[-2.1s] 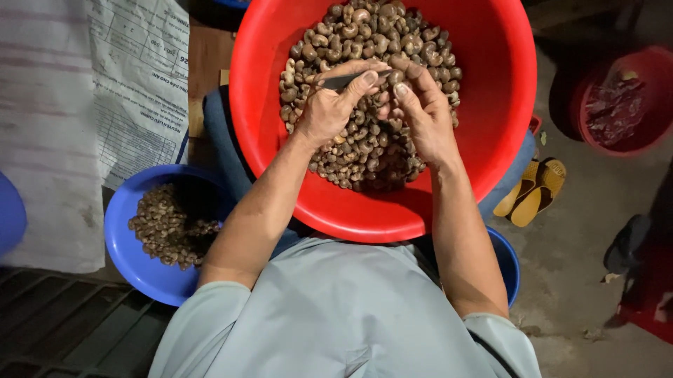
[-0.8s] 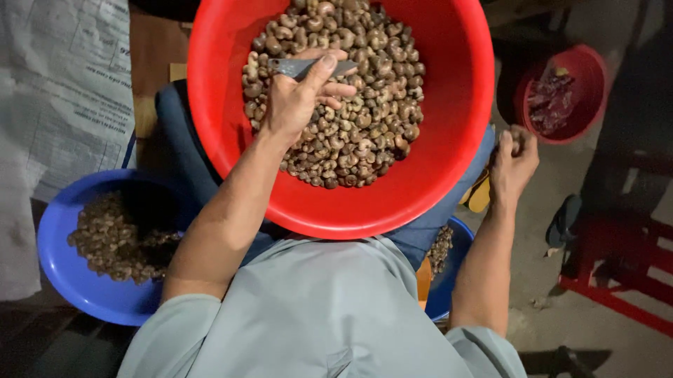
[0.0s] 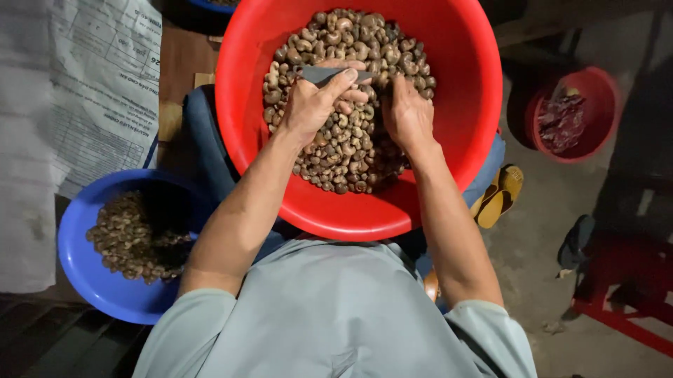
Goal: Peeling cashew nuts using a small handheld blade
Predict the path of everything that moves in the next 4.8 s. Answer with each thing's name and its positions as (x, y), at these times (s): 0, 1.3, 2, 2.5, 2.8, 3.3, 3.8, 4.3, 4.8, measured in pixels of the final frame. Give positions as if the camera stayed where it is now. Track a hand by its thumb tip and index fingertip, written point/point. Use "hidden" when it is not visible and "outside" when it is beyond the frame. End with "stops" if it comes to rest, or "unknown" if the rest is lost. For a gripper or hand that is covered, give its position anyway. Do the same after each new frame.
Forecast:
small dark peeling blade: (328, 75) (336, 81) (332, 81) (331, 81) (336, 83) (334, 82) (343, 90) (338, 85) (338, 86)
brown cashew nut: hidden (380, 84) (440, 84) (524, 159) hidden hidden hidden hidden hidden
left hand: (355, 74)/(362, 66) (363, 81)/(375, 73) (359, 78)/(369, 70) (353, 78)/(363, 68) (358, 81)/(366, 69) (357, 81)/(367, 70) (372, 84)/(380, 76) (366, 85)/(377, 77) (367, 86)/(376, 76)
right hand: (382, 94)/(394, 88) (379, 93)/(381, 77) (434, 84)/(442, 82) (515, 151)/(522, 150) (493, 117)/(496, 108) (383, 100)/(397, 94) (374, 97)/(384, 80) stops

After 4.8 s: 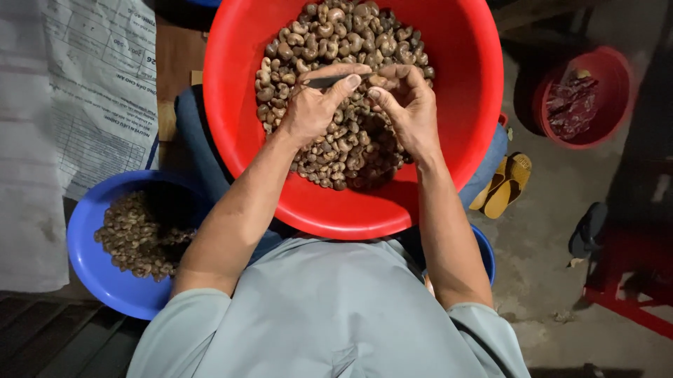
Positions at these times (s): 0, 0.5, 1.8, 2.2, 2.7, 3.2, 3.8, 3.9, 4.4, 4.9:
brown cashew nut: hidden hidden hidden (391, 74) (378, 83) (373, 82) (545, 141) (529, 155) hidden hidden
left hand: (358, 80)/(368, 70) (362, 81)/(367, 71) (343, 78)/(350, 66) (353, 80)/(363, 71) (359, 79)/(370, 72) (356, 76)/(363, 66) (346, 77)/(355, 68) (345, 77)/(352, 68) (349, 85)/(359, 76) (353, 85)/(360, 76)
right hand: (371, 90)/(381, 76) (377, 90)/(386, 78) (403, 80)/(412, 57) (387, 84)/(384, 73) (380, 86)/(380, 73) (374, 86)/(382, 78) (543, 135)/(546, 144) (523, 145)/(530, 152) (408, 100)/(416, 88) (389, 102)/(403, 98)

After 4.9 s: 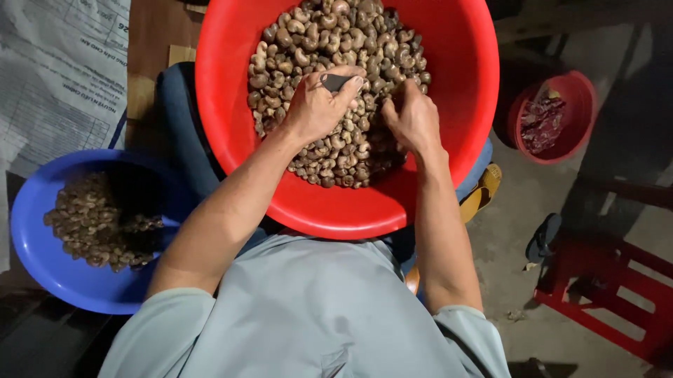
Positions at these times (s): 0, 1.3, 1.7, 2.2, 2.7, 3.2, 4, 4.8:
small dark peeling blade: (338, 82) (334, 83) (331, 78) (330, 77) (338, 85) (348, 95) (345, 93) (336, 86)
brown cashew nut: hidden (381, 85) (416, 81) (522, 162) hidden hidden hidden hidden
left hand: (358, 82)/(365, 73) (367, 82)/(380, 72) (357, 73)/(367, 64) (357, 75)/(365, 67) (358, 84)/(364, 74) (363, 92)/(369, 86) (376, 88)/(387, 82) (372, 82)/(377, 76)
right hand: (388, 102)/(402, 100) (381, 95)/(382, 87) (414, 84)/(415, 76) (515, 152)/(518, 153) (424, 96)/(432, 82) (378, 96)/(392, 85) (377, 92)/(374, 78) (371, 95)/(377, 84)

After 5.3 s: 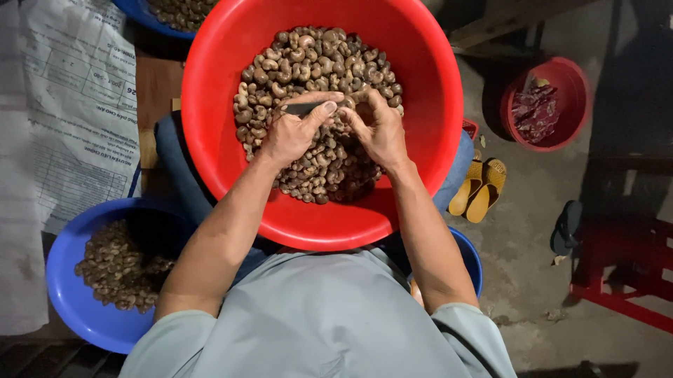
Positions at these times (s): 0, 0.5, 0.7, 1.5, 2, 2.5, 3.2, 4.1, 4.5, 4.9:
small dark peeling blade: (305, 108) (304, 105) (309, 106) (312, 107) (318, 113) (312, 112) (306, 109) stops
brown cashew nut: (346, 104) (388, 97) (479, 111) hidden hidden hidden hidden hidden hidden hidden
left hand: (337, 100)/(342, 94) (329, 99)/(334, 93) (327, 101)/(334, 95) (325, 105)/(327, 90) (328, 108)/(334, 103) (329, 104)/(335, 98) (331, 99)/(338, 90) (328, 97)/(338, 90) (334, 101)/(342, 94) (330, 101)/(336, 94)
right hand: (341, 111)/(351, 102) (380, 96)/(389, 92) (477, 108)/(481, 110) (360, 111)/(358, 91) (344, 114)/(352, 108) (342, 107)/(346, 95) (340, 101)/(341, 85) (336, 105)/(342, 89) stops

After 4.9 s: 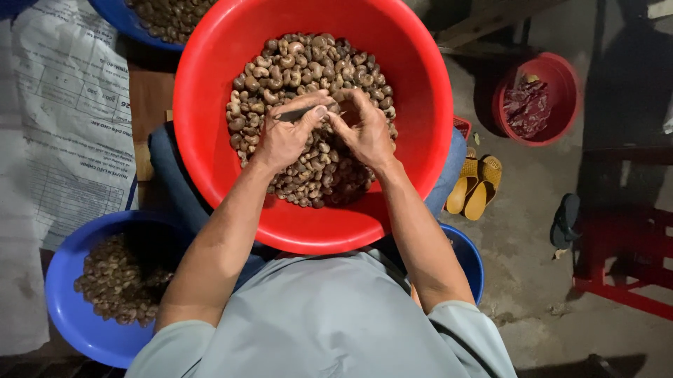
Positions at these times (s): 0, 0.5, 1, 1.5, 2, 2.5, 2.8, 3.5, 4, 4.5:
brown cashew nut: (332, 107) (331, 105) (332, 106) (334, 107) (335, 109) (335, 107) (336, 109) (342, 104) (504, 146) hidden
right hand: (329, 113)/(335, 96) (330, 114)/(338, 96) (329, 113)/(338, 96) (331, 112)/(340, 95) (333, 114)/(342, 99) (334, 114)/(342, 97) (333, 114)/(342, 99) (339, 110)/(349, 94) (495, 133)/(503, 138) (468, 121)/(465, 116)

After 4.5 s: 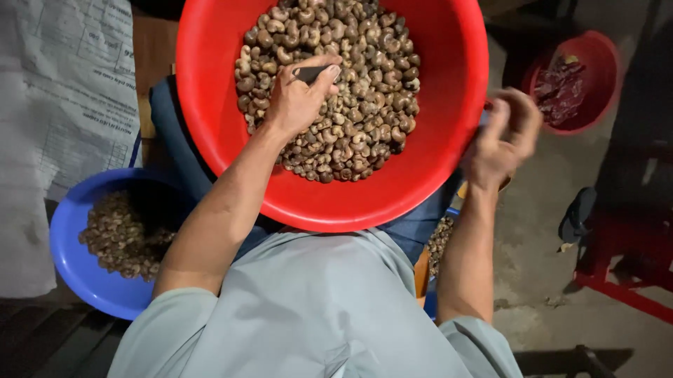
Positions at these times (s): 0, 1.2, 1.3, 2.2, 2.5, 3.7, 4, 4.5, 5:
small dark peeling blade: (312, 73) (323, 86) (320, 85) (312, 80) (308, 76) (305, 77) (311, 82) stops
brown cashew nut: hidden (353, 83) (353, 82) (356, 70) (355, 72) (354, 74) (354, 76) stops
left hand: (332, 71)/(337, 59) (344, 82)/(352, 78) (343, 76)/(351, 69) (344, 71)/(352, 61) (342, 67)/(350, 58) (342, 67)/(348, 60) (341, 73)/(350, 65) stops
right hand: (505, 103)/(503, 96) (357, 83)/(353, 73) (357, 82)/(355, 73) (355, 78)/(358, 59) (349, 79)/(355, 62) (350, 81)/(360, 64) (353, 81)/(360, 60) (350, 85)/(357, 64) (351, 84)/(361, 59)

